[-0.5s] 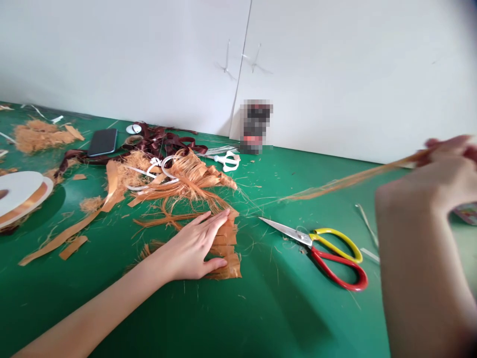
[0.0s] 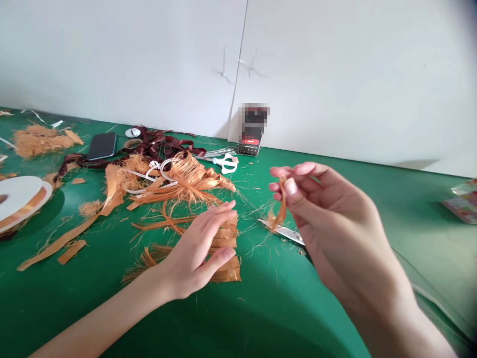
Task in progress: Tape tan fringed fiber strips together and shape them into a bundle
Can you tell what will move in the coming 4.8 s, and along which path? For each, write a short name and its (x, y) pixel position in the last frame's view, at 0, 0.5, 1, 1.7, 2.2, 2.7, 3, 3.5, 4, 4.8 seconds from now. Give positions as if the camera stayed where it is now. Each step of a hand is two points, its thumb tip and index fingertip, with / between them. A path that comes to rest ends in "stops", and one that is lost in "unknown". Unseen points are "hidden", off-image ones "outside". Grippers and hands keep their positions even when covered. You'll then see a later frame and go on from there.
tan fringed ribbon strip: (280, 211) (242, 293) (207, 252) (193, 165) (171, 155) (183, 187) (196, 184) (210, 196) (141, 163) hidden
right hand: (283, 180)/(295, 177) (250, 233)/(260, 222) (245, 232)/(256, 229) (229, 192)/(236, 183) (241, 182)/(242, 183) (255, 191)/(255, 195) (253, 177)/(254, 171) (240, 187)/(235, 181) (260, 206)/(256, 198) (272, 195)/(268, 203)

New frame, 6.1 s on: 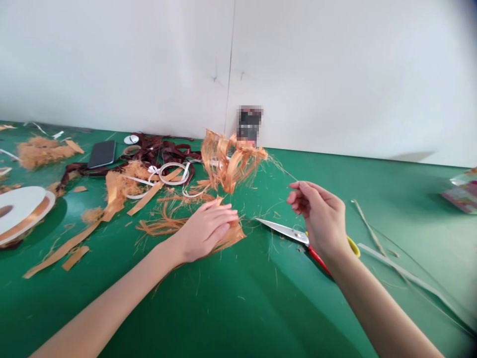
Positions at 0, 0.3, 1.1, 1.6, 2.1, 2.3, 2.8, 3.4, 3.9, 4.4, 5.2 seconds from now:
taped row of tan fringed strips: (222, 237) (200, 227) (225, 234) (226, 232) (220, 233) (220, 236) (218, 236) (208, 243) (204, 243) stops
tan fiber bundle on wire stem: (230, 160) (227, 167) (230, 173) stops
left hand: (228, 225)/(239, 220) (237, 252)/(246, 237) (229, 226)/(234, 215) (230, 233)/(234, 217) (228, 245)/(231, 226) (223, 239)/(232, 226) (221, 236)/(233, 210) (207, 212)/(218, 198) (208, 217)/(222, 199) (210, 217)/(220, 197) (201, 201)/(203, 194)
right hand: (300, 185)/(292, 188) (295, 183)/(292, 184) (283, 189)/(291, 179) (240, 200)/(232, 204) (253, 194)/(247, 201) (276, 177)/(272, 174) (240, 211)/(250, 193) (240, 259)/(236, 226) (245, 223)/(243, 208) (220, 215)/(224, 204) (233, 204)/(231, 198)

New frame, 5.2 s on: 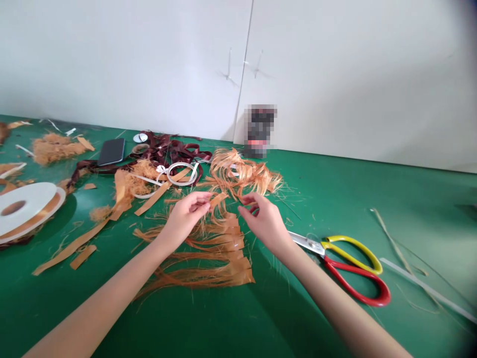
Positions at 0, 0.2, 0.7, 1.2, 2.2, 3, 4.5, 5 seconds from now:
tan fringed ribbon strip: (215, 202) (221, 205) (227, 196) (289, 157) hidden (133, 219) stops
left hand: (211, 204)/(212, 197) (216, 207)/(219, 201) (224, 220)/(216, 225) (191, 205)/(194, 203) unknown
right hand: (243, 208)/(241, 202) (239, 198)/(239, 190) (242, 187)/(246, 179) (316, 155)/(333, 156) (293, 209)/(293, 205) (308, 212)/(306, 216) (242, 231)/(227, 201) (252, 226)/(244, 199)

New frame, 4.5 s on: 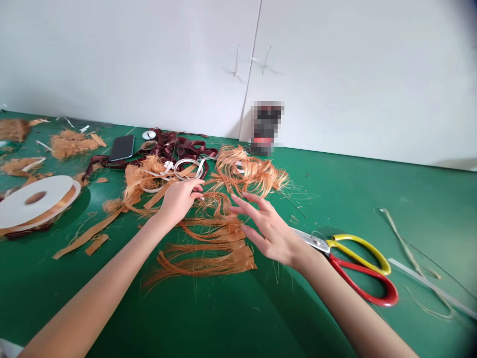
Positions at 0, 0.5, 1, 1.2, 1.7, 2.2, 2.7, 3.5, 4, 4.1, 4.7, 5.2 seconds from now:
small white tape scrap: (198, 195) (198, 195) (198, 195) (198, 195) (198, 195) hidden hidden hidden (195, 190) (199, 193) (208, 193) hidden
left hand: (199, 193)/(205, 183) (203, 194)/(210, 188) (198, 193)/(206, 190) (194, 195)/(208, 192) (192, 186)/(199, 186) (201, 196)/(205, 194) (197, 190)/(204, 189) (199, 193)/(202, 185) (199, 196)/(203, 183) (202, 197)/(204, 188) (209, 190)/(213, 191) (194, 179)/(196, 176)
right hand: (246, 226)/(232, 196) (256, 221)/(249, 194) (259, 221)/(254, 196) (258, 221)/(254, 196) (258, 220)/(255, 197) (258, 219)/(254, 199) stops

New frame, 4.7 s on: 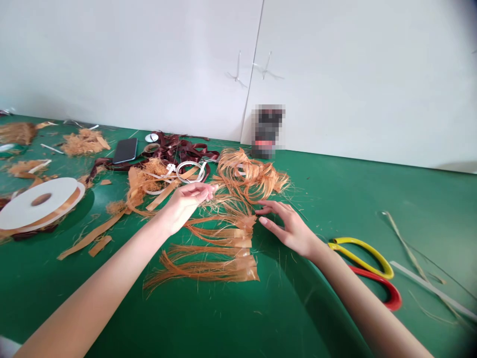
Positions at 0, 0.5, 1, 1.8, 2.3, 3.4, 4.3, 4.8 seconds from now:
taped row of tan fringed strips: (224, 248) (224, 248) (224, 248) (225, 235) (244, 253) stops
left hand: (211, 192)/(215, 194) (196, 182)/(198, 179) (184, 186)/(191, 185) (193, 191)/(198, 194) (189, 193)/(196, 194) (180, 199)/(195, 197) (205, 204)/(206, 206) (199, 200)/(200, 205)
right hand: (261, 220)/(258, 205) (260, 219)/(257, 205) (260, 215)/(258, 201) (251, 217)/(255, 204) (273, 239)/(276, 224) (275, 232)/(287, 228) (276, 233)/(283, 231) (275, 233)/(282, 231)

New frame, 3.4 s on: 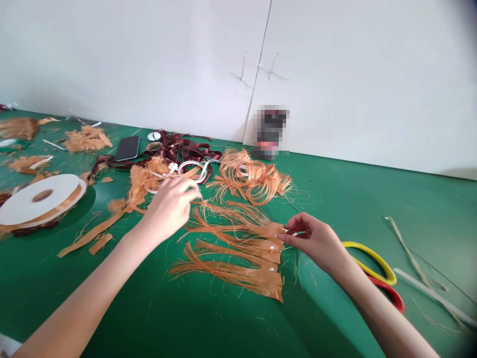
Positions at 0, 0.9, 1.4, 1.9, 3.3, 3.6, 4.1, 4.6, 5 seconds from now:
left hand: (183, 199)/(197, 198) (207, 204)/(208, 206) (201, 200)/(202, 205) (171, 192)/(172, 197) (238, 268)/(246, 228) (241, 275)/(250, 229) (208, 215)/(223, 204) (215, 201)/(207, 178) (191, 184)/(190, 171)
right hand: (278, 234)/(290, 231) (278, 235)/(286, 233) (277, 236)/(285, 233) (277, 237)/(285, 234) (280, 236)/(278, 239) (286, 226)/(286, 220) (246, 200)/(238, 182) (213, 207)/(219, 172) (223, 197)/(226, 181)

